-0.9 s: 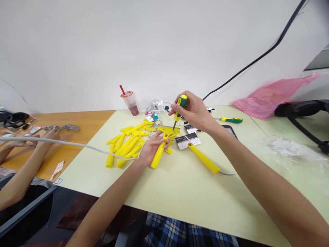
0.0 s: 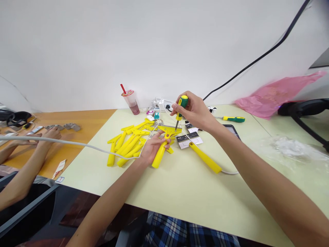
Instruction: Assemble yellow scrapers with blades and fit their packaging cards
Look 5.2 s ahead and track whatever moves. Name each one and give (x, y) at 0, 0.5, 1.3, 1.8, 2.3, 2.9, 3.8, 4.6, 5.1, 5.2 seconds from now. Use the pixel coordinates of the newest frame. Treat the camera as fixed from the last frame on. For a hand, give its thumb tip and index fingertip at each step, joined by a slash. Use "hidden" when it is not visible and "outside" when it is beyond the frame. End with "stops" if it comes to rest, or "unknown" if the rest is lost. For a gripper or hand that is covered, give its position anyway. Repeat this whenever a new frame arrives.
green and yellow screwdriver: (181, 110) (178, 111) (176, 113) (174, 114) (175, 116) stops
left hand: (166, 140)/(165, 131) (166, 139)/(164, 132) (167, 139)/(164, 132) (168, 139)/(163, 133) (166, 138)/(162, 132) (168, 139)/(163, 133) (167, 138)/(163, 132) (163, 136)/(158, 130) stops
right hand: (171, 105)/(177, 105) (167, 118)/(172, 110) (167, 116)/(169, 109) (170, 117)/(165, 108) (171, 119)/(167, 113) (170, 118)/(170, 118) stops

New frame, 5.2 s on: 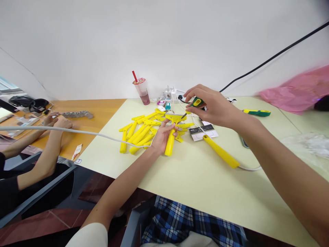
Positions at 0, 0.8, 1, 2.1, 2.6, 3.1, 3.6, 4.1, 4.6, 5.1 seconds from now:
green and yellow screwdriver: (193, 105) (193, 106) (192, 106) (192, 107) (195, 106) (200, 106) (200, 106) (201, 106) stops
left hand: (176, 126)/(170, 120) (177, 126)/(171, 121) (176, 126)/(169, 121) (178, 126)/(171, 121) (181, 128)/(175, 121) (180, 128)/(173, 122) (182, 127)/(174, 122) (183, 127)/(175, 122) (182, 126)/(172, 121) (179, 123)/(170, 118)
right hand: (188, 109)/(185, 105) (189, 110)/(187, 105) (187, 111)/(187, 107) (186, 112)/(185, 108) (184, 113)/(192, 107) (186, 106)/(196, 103) (189, 99)/(201, 103) (189, 98)/(207, 102) (191, 101)/(208, 110) (193, 101)/(213, 109)

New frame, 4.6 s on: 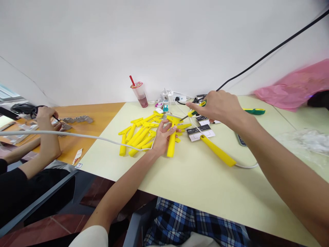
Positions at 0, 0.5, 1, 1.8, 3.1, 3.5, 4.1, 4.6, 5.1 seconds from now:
green and yellow screwdriver: (198, 108) (198, 107) (195, 111) (195, 113) (193, 109) (192, 109) (193, 107) (195, 105) (191, 108)
left hand: (178, 127)/(169, 123) (175, 125)/(167, 120) (176, 124)/(167, 121) (175, 124)/(166, 122) (174, 122)/(165, 120) (174, 122)/(166, 120) (174, 122)/(168, 121) (177, 124)/(169, 121) (178, 125)/(170, 121)
right hand: (186, 103)/(204, 111) (188, 103)/(207, 110) (186, 107)/(207, 114) (188, 108)/(206, 121) (188, 105)/(203, 114) (187, 109)/(201, 114) (189, 100)/(201, 109) (185, 93)/(201, 110) (179, 96)/(196, 113)

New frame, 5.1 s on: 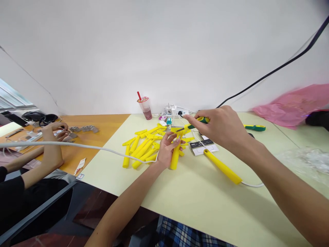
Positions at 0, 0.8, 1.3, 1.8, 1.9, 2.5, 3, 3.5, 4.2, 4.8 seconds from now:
green and yellow screwdriver: (195, 124) (188, 130) (190, 131) (190, 130) (190, 131) (188, 127) (193, 129) (225, 107) (216, 126) (212, 126)
yellow scraper with blade: (176, 149) (174, 148) (173, 147) (173, 147) (173, 147) (171, 145) (174, 145) (158, 125) (179, 95) (171, 101)
left hand: (183, 139)/(174, 135) (179, 136)/(171, 134) (180, 137)/(172, 134) (181, 137)/(172, 134) (180, 137)/(172, 134) (176, 135)/(168, 133) (180, 136)/(173, 132) (163, 114)/(156, 116) (186, 84)/(181, 81) (180, 83)/(174, 82)
right hand: (185, 113)/(200, 129) (188, 133)/(187, 125) (187, 130)/(190, 135) (193, 129)/(185, 132) (193, 129)/(186, 133) (185, 128)/(183, 126) (193, 132)/(192, 135) (216, 109)/(213, 110) (216, 138)/(213, 127) (215, 138)/(211, 129)

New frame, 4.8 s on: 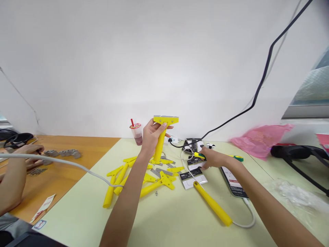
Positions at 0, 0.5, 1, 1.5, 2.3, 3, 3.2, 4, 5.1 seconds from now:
green and yellow screwdriver: (199, 156) (207, 134) (202, 138) (205, 136) (207, 136) (198, 137) (202, 136) (186, 163) (193, 150)
yellow scraper with blade: (162, 136) (162, 137) (168, 136) (170, 136) (171, 137) (166, 135) (159, 132) (142, 121) (176, 143)
black and white packaging card: (195, 163) (192, 143) (194, 132) (199, 121) (199, 124) (193, 129) (194, 127) (174, 154) (183, 132)
left hand: (170, 123)/(165, 120) (170, 123)/(164, 121) (177, 125)/(170, 124) (180, 126)/(172, 126) (180, 130)/(174, 130) (173, 129)/(169, 128) (165, 125)/(160, 125) (139, 115)/(136, 111) (174, 148)/(166, 144)
right hand: (203, 169)/(199, 159) (196, 142)/(207, 145) (199, 139)/(202, 142) (202, 136)/(202, 137) (201, 135)/(205, 141) (192, 133)/(198, 143) (195, 133)/(202, 145) (182, 164)/(183, 164) (188, 154)/(185, 153)

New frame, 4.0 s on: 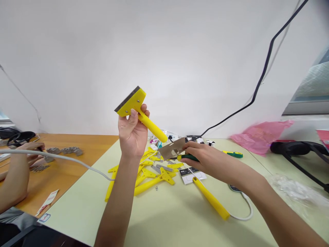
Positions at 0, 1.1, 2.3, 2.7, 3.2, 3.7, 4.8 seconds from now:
green and yellow screwdriver: (185, 158) (192, 145) (199, 141) (197, 145) (197, 140) (202, 135) (188, 135)
yellow scraper with blade: (141, 115) (175, 137) (169, 122) (185, 140) (181, 147) (184, 147) (170, 133)
black and white packaging card: (173, 148) (181, 127) (186, 129) (180, 125) (177, 128) (181, 129) (164, 115)
left hand: (139, 109)/(136, 106) (173, 142)/(165, 139) (163, 114)/(161, 117) (182, 129)/(174, 132) (174, 129)/(175, 125) (174, 127)/(176, 128) (159, 116)/(158, 112)
right hand: (181, 159)/(182, 159) (187, 148)/(184, 148) (196, 145)/(193, 144) (193, 149)/(192, 149) (195, 141)/(188, 139) (198, 137)/(194, 137) (179, 142)/(183, 146)

